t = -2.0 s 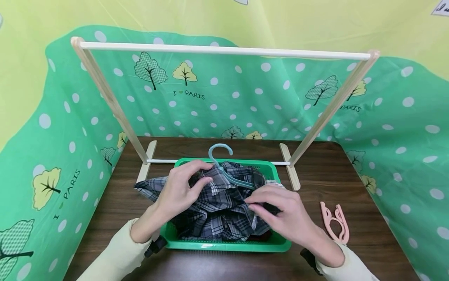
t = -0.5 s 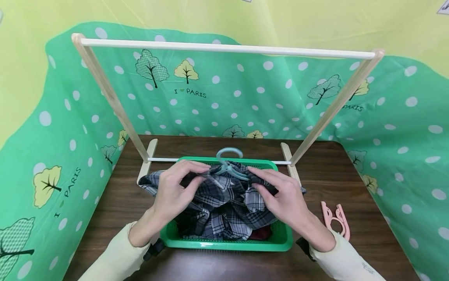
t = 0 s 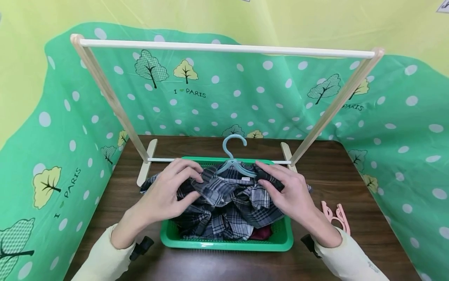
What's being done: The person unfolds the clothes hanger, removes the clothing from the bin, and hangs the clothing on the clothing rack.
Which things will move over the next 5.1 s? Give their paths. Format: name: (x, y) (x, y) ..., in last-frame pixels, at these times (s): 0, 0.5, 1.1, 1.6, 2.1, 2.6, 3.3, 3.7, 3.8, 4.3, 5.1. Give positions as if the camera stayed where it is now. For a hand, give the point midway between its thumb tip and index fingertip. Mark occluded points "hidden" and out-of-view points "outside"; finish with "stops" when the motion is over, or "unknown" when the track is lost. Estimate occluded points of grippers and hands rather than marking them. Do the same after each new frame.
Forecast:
left hand: (205, 185) (211, 180) (217, 176) (211, 176) (218, 184) (225, 177) (221, 175) (223, 179) (222, 180) (220, 179) (213, 176)
right hand: (265, 173) (263, 176) (252, 176) (256, 173) (257, 172) (265, 167) (260, 182) (261, 179) (260, 180) (259, 179) (261, 177)

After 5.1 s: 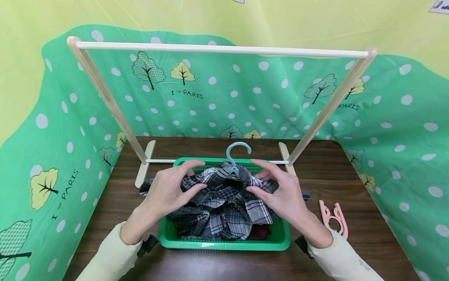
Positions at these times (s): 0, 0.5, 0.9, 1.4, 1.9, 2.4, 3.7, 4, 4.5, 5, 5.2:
gray plaid shirt: (222, 203) (218, 196) (209, 188) (191, 169) (175, 156) (165, 155) stops
light blue hanger: (234, 166) (220, 151) (202, 136) (167, 103) (136, 76) (118, 72) (123, 72) stops
left hand: (210, 176) (201, 168) (187, 156) (155, 128) (125, 104) (110, 99) (177, 176) (204, 205) (207, 212) stops
right hand: (258, 176) (283, 168) (309, 182) (298, 201) (289, 204) (290, 204) (295, 200) stops

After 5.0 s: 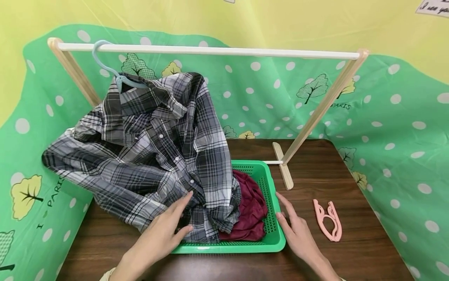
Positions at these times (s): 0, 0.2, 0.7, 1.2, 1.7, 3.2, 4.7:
gray plaid shirt: (157, 153) (157, 153) (157, 153) (157, 147) (144, 137) (137, 138) (130, 137)
left hand: (197, 209) (196, 208) (195, 208) (187, 183) (166, 156) (179, 179) (162, 159)

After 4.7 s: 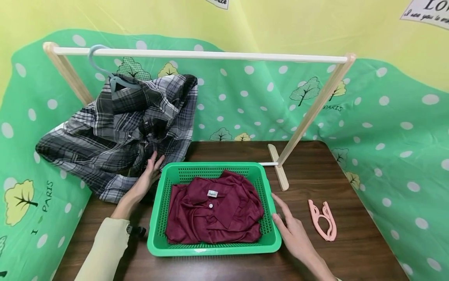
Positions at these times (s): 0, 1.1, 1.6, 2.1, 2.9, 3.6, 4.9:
left hand: (158, 155) (163, 199) stops
right hand: (280, 205) (280, 205) (281, 205) (305, 206) (343, 209) (338, 211) (339, 215)

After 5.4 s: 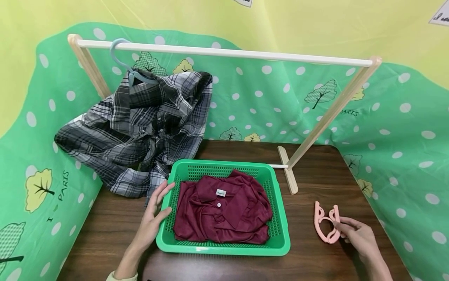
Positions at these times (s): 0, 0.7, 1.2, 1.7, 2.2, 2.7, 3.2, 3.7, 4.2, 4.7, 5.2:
pink folding hanger: (327, 226) (318, 206) (285, 198) (245, 191) (231, 195) (232, 201) (232, 194) (234, 185) (230, 171) (222, 174) (227, 181)
left hand: (173, 195) (176, 185) (205, 184) (230, 176) (233, 171) (229, 172) (213, 170) (211, 184) (208, 181) (213, 186) (218, 190)
right hand: (341, 222) (333, 200) (301, 188) (263, 181) (248, 182) (255, 183) (268, 182) (276, 179) (274, 181) (263, 190) (258, 190)

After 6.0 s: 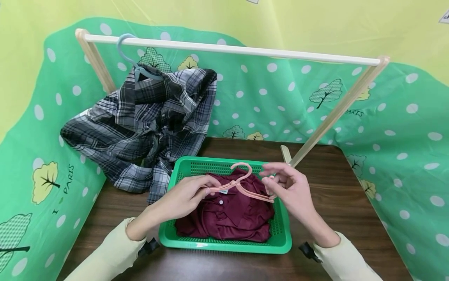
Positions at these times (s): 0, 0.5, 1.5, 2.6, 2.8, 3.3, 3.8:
pink folding hanger: (235, 183) (226, 176) (229, 174) (246, 177) (250, 176) (252, 179) (261, 175)
left hand: (222, 189) (212, 183) (215, 180) (207, 173) (202, 172) (192, 163) (186, 172)
right hand: (272, 174) (292, 172) (276, 179) (261, 185) (265, 186) (268, 188) (277, 183)

